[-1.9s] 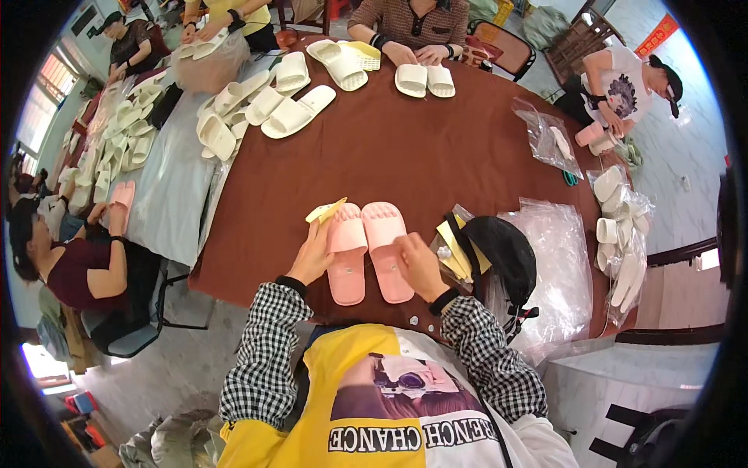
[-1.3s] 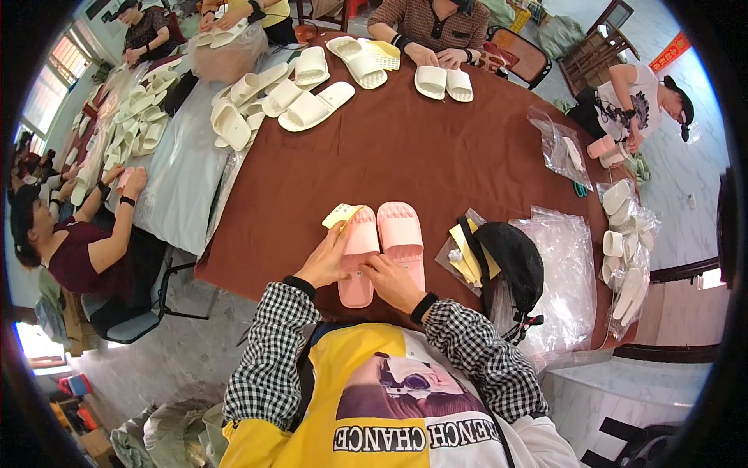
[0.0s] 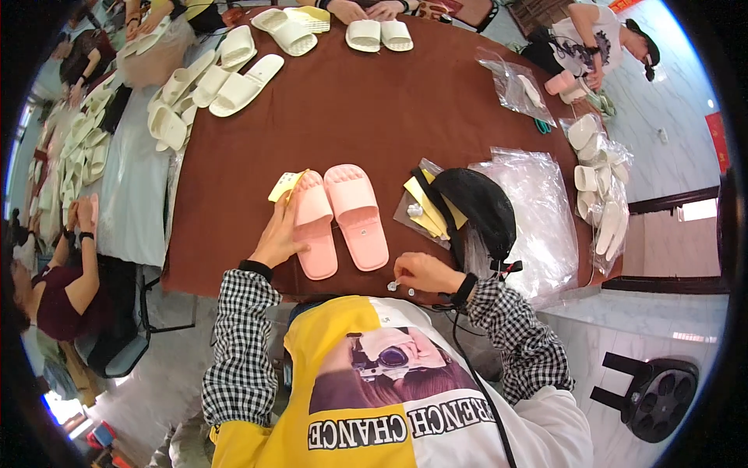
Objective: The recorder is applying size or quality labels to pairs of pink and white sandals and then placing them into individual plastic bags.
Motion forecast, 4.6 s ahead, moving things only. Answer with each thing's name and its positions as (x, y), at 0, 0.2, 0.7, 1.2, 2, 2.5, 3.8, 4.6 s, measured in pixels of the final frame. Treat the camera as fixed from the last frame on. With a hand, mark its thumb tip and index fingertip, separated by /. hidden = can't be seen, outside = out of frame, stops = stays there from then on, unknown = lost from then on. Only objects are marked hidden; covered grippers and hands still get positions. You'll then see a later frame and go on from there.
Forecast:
yellow label sheet: (286, 186) (284, 189) (276, 197) (308, 223) (315, 240) (315, 253) (319, 261) (270, 235)
right hand: (399, 278)/(400, 274) (395, 285)/(397, 282) (392, 285)/(395, 279) (364, 239)/(354, 220) (339, 234)/(332, 220) (339, 245)/(332, 234) (344, 257)/(338, 251) (374, 241)/(375, 237)

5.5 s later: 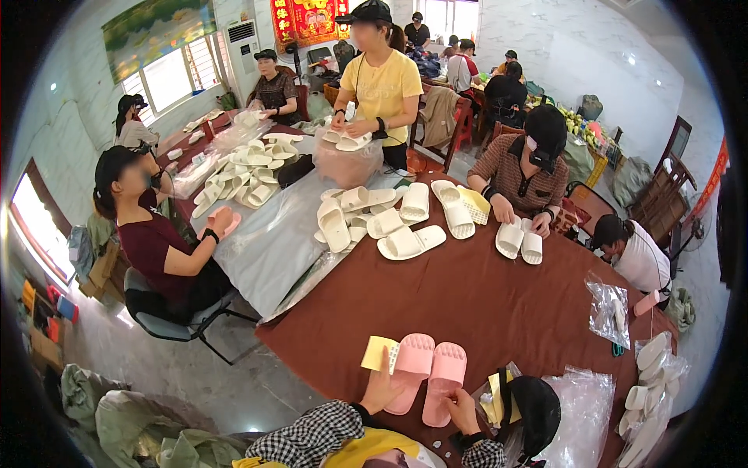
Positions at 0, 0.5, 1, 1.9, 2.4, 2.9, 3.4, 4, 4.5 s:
yellow label sheet: (381, 355) (410, 371) stops
left hand: (406, 384)/(380, 348) (424, 407)/(417, 369) (416, 403)/(420, 372) (418, 404)/(412, 364) (421, 406)/(418, 371) (423, 404)/(412, 362) (423, 404)/(413, 361) unknown

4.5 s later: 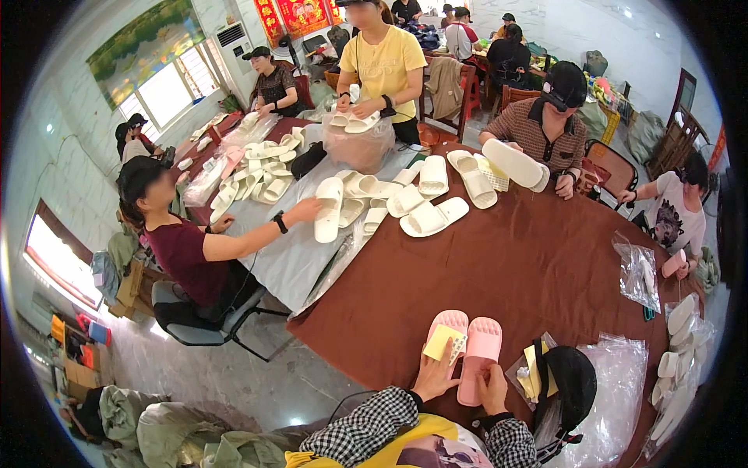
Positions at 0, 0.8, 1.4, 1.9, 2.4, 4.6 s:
pink slide sandal: (446, 344) (441, 357) (420, 347) (425, 349) (431, 341) (338, 258)
pink slide sandal: (479, 360) (478, 365) (483, 376) (481, 377) (458, 362) (335, 281)
yellow label sheet: (444, 344) (448, 322) (390, 316) (428, 319) (424, 311) (380, 270)
left hand: (460, 380)/(449, 340) (454, 353)/(454, 316) (398, 341)/(395, 308) (425, 348)/(437, 316) (428, 340)/(431, 306) (376, 294)/(383, 266)
right hand: (480, 376)/(487, 371) (480, 366)/(487, 334) (490, 375)/(502, 345) (482, 377)/(498, 348) (466, 365)/(481, 338) (487, 387)/(491, 381)

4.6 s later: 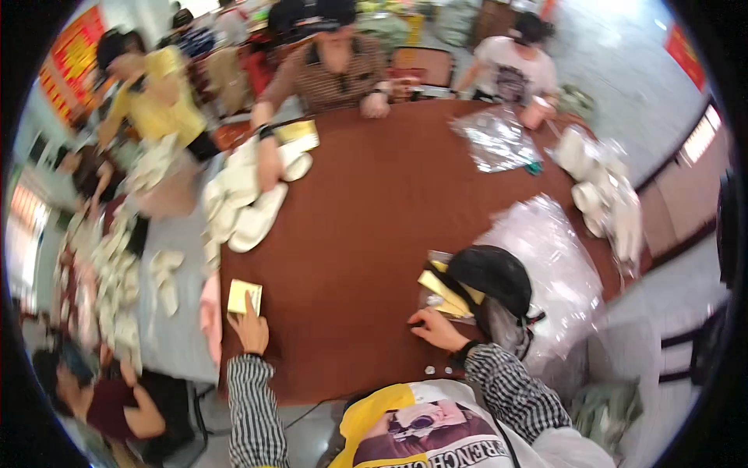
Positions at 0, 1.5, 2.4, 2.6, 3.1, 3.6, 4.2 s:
yellow label sheet: (244, 297) (360, 318) (366, 308) (359, 310) (295, 338) (326, 334) (297, 322)
white slide sandal: (587, 199) (600, 193) (598, 178) (558, 211) (323, 320) (340, 313) (312, 315)
white slide sandal: (596, 225) (596, 225) (568, 192) (513, 234) (361, 323) (383, 327) (368, 349)
left hand: (258, 320)/(244, 292) (383, 339)/(360, 312) (391, 333)/(366, 303) (381, 328)/(359, 302) (280, 344)/(288, 329) (362, 362)/(323, 328) (313, 340)/(314, 331)
right hand: (414, 330)/(413, 322) (580, 213)/(593, 198) (620, 177)/(610, 163) (593, 211)/(580, 193) (391, 303)/(382, 292) (370, 351)/(364, 331) (374, 355)/(366, 347)

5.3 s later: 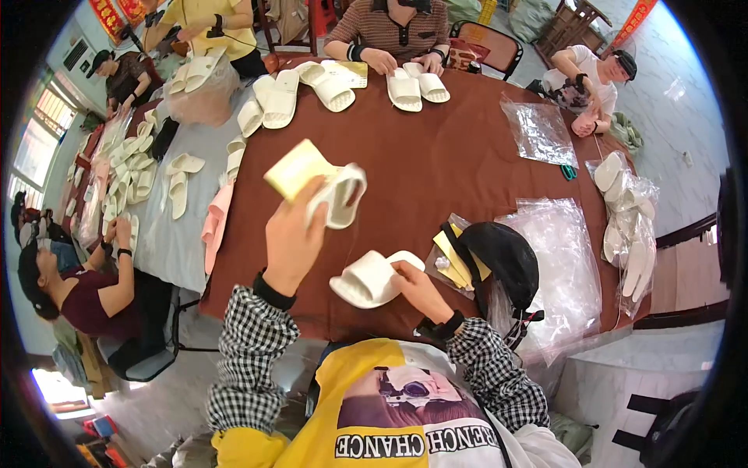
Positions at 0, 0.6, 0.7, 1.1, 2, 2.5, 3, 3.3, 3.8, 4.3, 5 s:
yellow label sheet: (299, 171) (343, 236) (351, 252) (306, 272) (322, 232) (318, 252) (320, 253) (319, 254) (318, 254) (318, 253) (323, 276)
white slide sandal: (339, 197) (372, 266) (374, 262) (366, 249) (356, 248) (354, 262) stops
white slide sandal: (375, 278) (382, 203) (382, 203) (382, 203) (394, 255) (394, 266) (395, 265) (395, 266) (395, 268) (397, 262) (397, 262)
left hand: (320, 215)/(312, 192) (354, 253)/(349, 244) (363, 259)/(363, 250) (324, 280)/(314, 265) (345, 260)/(331, 232) (345, 279)/(331, 249) (345, 282)/(331, 252) (345, 282)/(331, 253) (344, 282)/(331, 252) (344, 281)/(331, 252) (331, 292)/(329, 273)
right hand: (395, 279)/(387, 270) (395, 273)/(382, 272) (393, 269)/(379, 264) (408, 269)/(407, 256) (416, 250)/(406, 227) (417, 268)/(408, 242) (408, 281)/(408, 277) (404, 280)/(406, 278) (409, 290)/(412, 289) (417, 331)/(421, 327) (419, 327)/(421, 323)

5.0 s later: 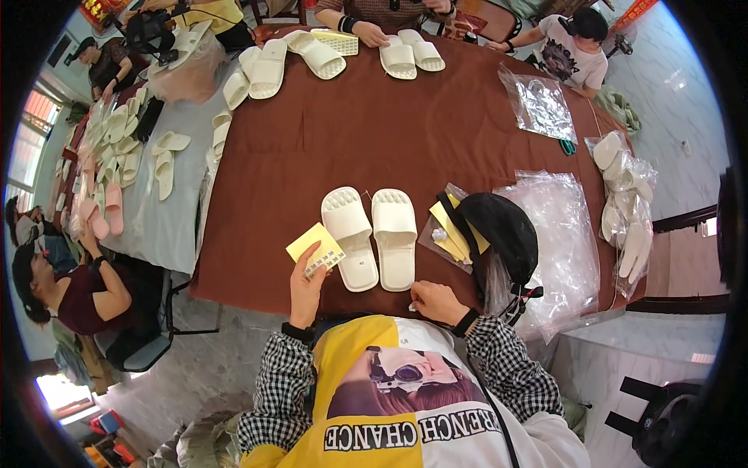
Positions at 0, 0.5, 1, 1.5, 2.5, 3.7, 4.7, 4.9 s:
yellow label sheet: (316, 249) (351, 258) (358, 266) (354, 275) (355, 278) (327, 271) stops
left hand: (324, 266)/(322, 246) (360, 278)/(357, 252) (363, 282)/(347, 244) (364, 283)/(364, 268) (362, 282)/(363, 273) (332, 277)/(332, 268) stops
right hand: (416, 302)/(418, 297) (377, 273)/(372, 257) (378, 275)/(374, 258) (379, 275)/(378, 262) (380, 280)/(378, 272) (401, 251)/(402, 249) stops

